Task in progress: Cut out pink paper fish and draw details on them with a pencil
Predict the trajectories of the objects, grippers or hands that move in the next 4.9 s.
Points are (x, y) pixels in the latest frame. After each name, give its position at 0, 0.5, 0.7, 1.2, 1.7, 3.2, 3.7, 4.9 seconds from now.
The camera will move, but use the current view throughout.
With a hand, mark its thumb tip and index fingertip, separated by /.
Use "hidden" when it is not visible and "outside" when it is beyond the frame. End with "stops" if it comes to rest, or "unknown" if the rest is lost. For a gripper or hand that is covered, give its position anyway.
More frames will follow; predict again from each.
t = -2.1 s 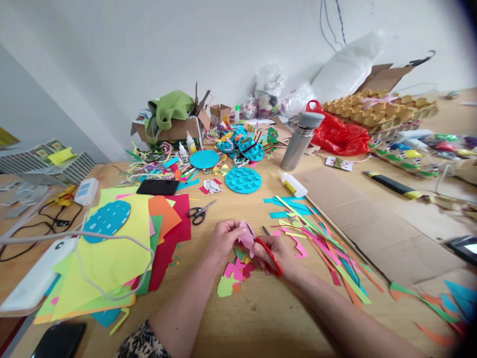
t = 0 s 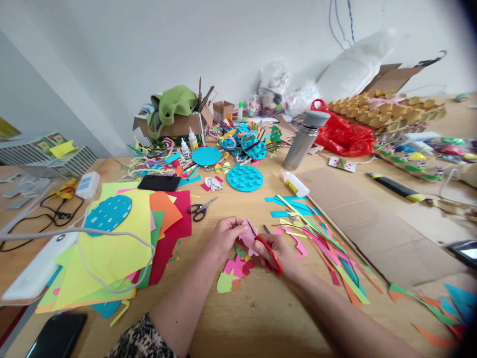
light pink paper fish: (247, 236) (246, 238) (245, 238) (245, 238) (245, 238) (240, 238) (238, 238) (235, 239)
right hand: (249, 242)/(258, 255) (247, 244)/(257, 258) (248, 244)/(258, 257) (247, 245)/(258, 258) (247, 247)/(259, 258) (247, 247)/(257, 259) (247, 248)/(259, 258) (245, 253)/(260, 261)

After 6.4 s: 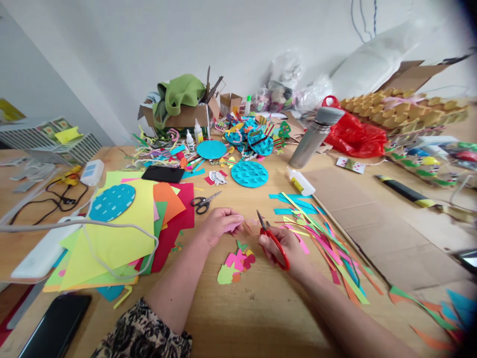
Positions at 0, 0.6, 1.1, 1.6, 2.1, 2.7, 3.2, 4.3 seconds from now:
red-handled scissors: (273, 243) (283, 239) (243, 221) (351, 249) (371, 284) (294, 322) (295, 318) (295, 318)
light pink paper fish: (236, 229) (234, 222) (223, 220) (224, 220) (232, 220) (238, 219) (241, 220) (244, 215)
left hand: (246, 219)/(241, 223) (242, 212)/(236, 216) (235, 207)/(230, 209) (237, 208)/(230, 209) (239, 210)/(234, 208) (240, 210)/(232, 211) stops
right hand: (254, 238)/(269, 252) (261, 232)/(277, 242) (252, 222)/(250, 221) (328, 246)/(344, 255) (367, 290)/(371, 300) (296, 318)/(299, 329) (241, 216)/(247, 225) (246, 218)/(257, 225)

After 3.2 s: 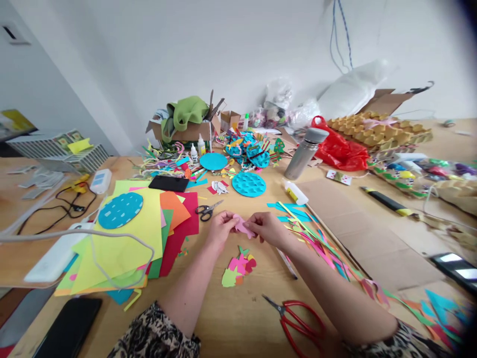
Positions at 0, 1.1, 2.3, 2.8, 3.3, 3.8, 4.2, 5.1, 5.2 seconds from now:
slim grey pencil: (286, 262) (286, 262) (277, 233) (286, 214) (272, 206) (267, 214) stops
left hand: (243, 217)/(236, 219) (243, 218)/(237, 220) (237, 232)/(246, 234) (237, 230)/(247, 228) (235, 240)/(253, 240) (238, 239)/(253, 239) (235, 238)/(252, 238) stops
right hand: (242, 222)/(248, 231) (248, 224)/(257, 231) (272, 226)/(278, 228) (277, 205)/(273, 200) (270, 204)/(265, 207) (256, 215)/(261, 221) stops

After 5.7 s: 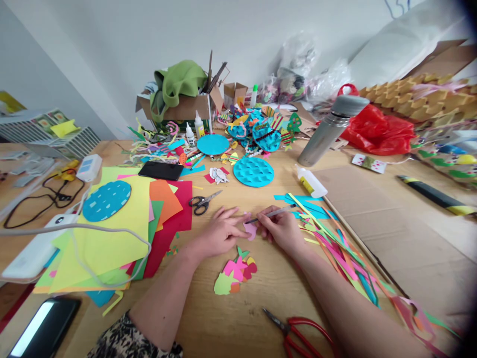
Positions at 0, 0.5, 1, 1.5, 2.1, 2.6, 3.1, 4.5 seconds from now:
light pink paper fish: (250, 229) (251, 229) (251, 229) (251, 229) (251, 229) (250, 229) (245, 223) (245, 220)

